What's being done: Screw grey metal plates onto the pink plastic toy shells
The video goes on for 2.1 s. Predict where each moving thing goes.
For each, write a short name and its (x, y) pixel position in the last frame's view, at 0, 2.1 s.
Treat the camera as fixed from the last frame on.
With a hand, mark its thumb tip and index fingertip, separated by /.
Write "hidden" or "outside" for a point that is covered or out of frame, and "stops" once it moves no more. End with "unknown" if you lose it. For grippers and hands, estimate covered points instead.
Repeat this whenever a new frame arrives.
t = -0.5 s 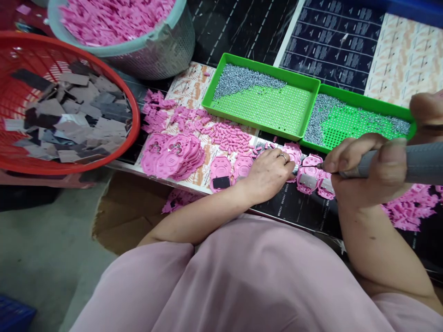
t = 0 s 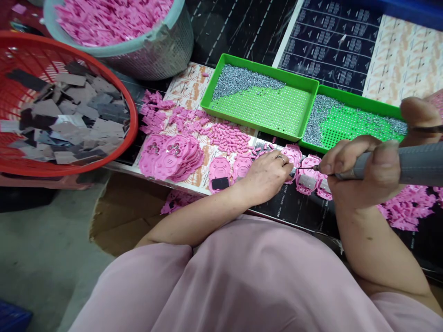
grey electric screwdriver: (393, 164) (403, 168)
right hand: (380, 145)/(351, 178) (410, 142)/(362, 174)

